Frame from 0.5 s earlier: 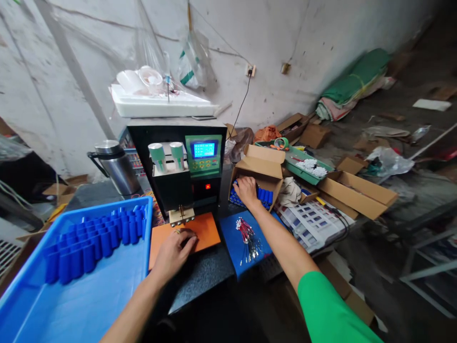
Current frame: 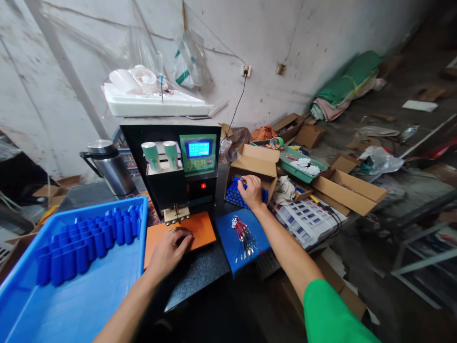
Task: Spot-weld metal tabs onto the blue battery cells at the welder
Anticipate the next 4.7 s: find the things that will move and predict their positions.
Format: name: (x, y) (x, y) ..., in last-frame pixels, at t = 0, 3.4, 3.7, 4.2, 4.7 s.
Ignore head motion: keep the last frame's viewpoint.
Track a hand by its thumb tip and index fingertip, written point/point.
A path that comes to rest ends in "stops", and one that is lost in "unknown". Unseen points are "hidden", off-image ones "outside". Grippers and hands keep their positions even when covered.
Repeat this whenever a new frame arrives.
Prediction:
blue battery cell: (241, 182) hidden outside outside outside
left hand: (191, 236)/(193, 237) outside outside outside outside

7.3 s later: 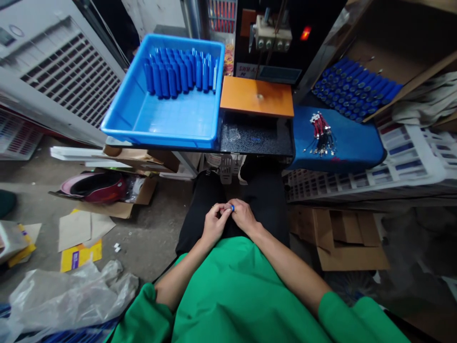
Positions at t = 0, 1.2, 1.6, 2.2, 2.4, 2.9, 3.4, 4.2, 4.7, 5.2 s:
blue battery cell: (232, 208) (229, 205) (230, 203) (229, 205) (229, 205) (230, 208) (230, 213) (231, 206) (231, 212) (232, 219)
right hand: (227, 205)/(227, 208) (233, 200)/(231, 197) (232, 203)/(228, 199) (230, 203)/(228, 203) (229, 204)/(227, 205) (231, 208)/(229, 209) (231, 215)/(227, 215) (233, 205)/(231, 205) (233, 204)/(231, 197) (231, 222)/(231, 224)

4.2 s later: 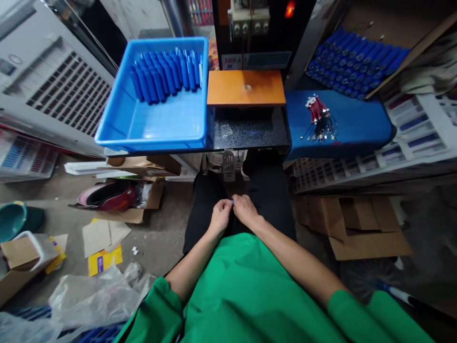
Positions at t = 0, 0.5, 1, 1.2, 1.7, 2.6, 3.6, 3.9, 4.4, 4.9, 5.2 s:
blue battery cell: (233, 202) (233, 208) (234, 215) (233, 213) (233, 206) (233, 214) (234, 221) (233, 220) stops
left hand: (234, 200)/(233, 204) (235, 200)/(231, 207) (232, 214)/(232, 217) (231, 213)/(231, 217) (235, 204)/(233, 209) (231, 216)/(233, 216) (230, 224)/(232, 225) (230, 221)/(230, 223) (230, 218)/(230, 218) (232, 211)/(230, 213) (235, 203)/(229, 209)
right hand: (235, 201)/(234, 202) (235, 200)/(232, 193) (234, 218)/(235, 220) (233, 217)/(234, 219) (235, 206)/(235, 205) (233, 221)/(235, 223) (235, 226)/(236, 228) (234, 222)/(234, 224) (233, 213)/(235, 212) (236, 205)/(235, 201) (236, 201)/(234, 191)

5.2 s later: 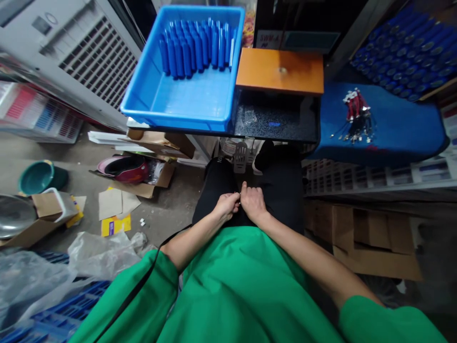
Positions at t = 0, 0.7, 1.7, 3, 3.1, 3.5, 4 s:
blue battery cell: (241, 207) (243, 209) (244, 200) (244, 202) (244, 202) (243, 202) (242, 198)
left hand: (243, 194)/(237, 198) (240, 212)/(240, 212) (236, 197)/(233, 201) (235, 199)/(235, 200) (235, 199)/(234, 200) (232, 198)/(229, 199) (220, 197)/(217, 201)
right hand: (244, 192)/(244, 182) (242, 210)/(242, 211) (236, 196)/(234, 191) (238, 198)/(232, 194) (238, 198)/(232, 194) (236, 199)/(230, 194) (231, 200)/(229, 199)

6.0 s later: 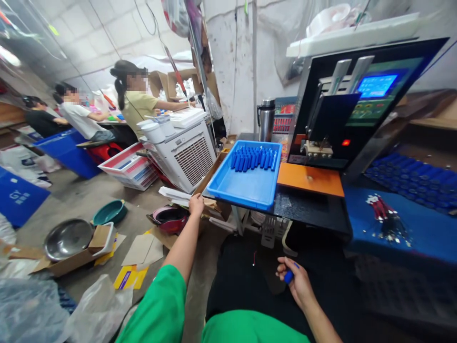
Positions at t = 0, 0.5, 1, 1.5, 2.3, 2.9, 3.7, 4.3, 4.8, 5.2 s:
blue battery cell: (290, 275) (299, 261) (297, 263) (296, 264) (283, 270) (284, 272) (280, 276) (279, 281) stops
left hand: (202, 194)/(205, 195) (272, 261)/(272, 255) (286, 264)/(288, 264) (293, 272)/(293, 262) (285, 272)/(288, 265) (285, 275)/(283, 273) (283, 277)/(278, 280) (285, 283)/(277, 284) stops
right hand: (285, 257)/(280, 259) (303, 242)/(291, 249) (305, 243)/(287, 255) (304, 245)/(286, 257) (281, 278)/(272, 264) (279, 272)/(270, 264) (275, 274)/(269, 269) (276, 280)/(271, 271) (277, 278)/(274, 269) (279, 278)/(276, 267)

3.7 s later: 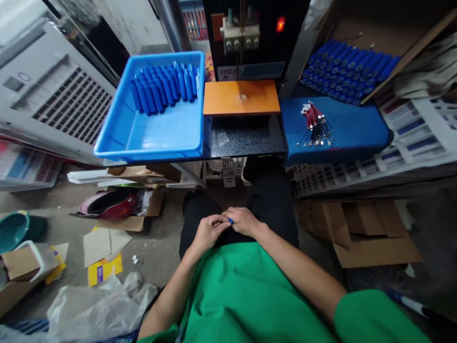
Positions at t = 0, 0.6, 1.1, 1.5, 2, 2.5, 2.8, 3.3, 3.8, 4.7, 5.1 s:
left hand: (231, 222)/(228, 225) (233, 226)/(228, 229) (233, 229)/(227, 232) (232, 229)/(228, 231) (232, 227)/(228, 230) (231, 227)/(228, 224) (230, 228)/(227, 222) (228, 224)/(229, 226) (229, 228)/(229, 230) (227, 218)/(226, 222) (222, 216)/(222, 220)
right hand: (226, 220)/(221, 218) (229, 223)/(224, 218) (229, 222)/(226, 215) (231, 221)/(228, 212) (233, 217)/(229, 209) (228, 217)/(224, 210) (227, 216)/(223, 212) (228, 220)/(223, 214) (230, 229)/(229, 232) (225, 232)/(228, 223) (224, 223)/(225, 222)

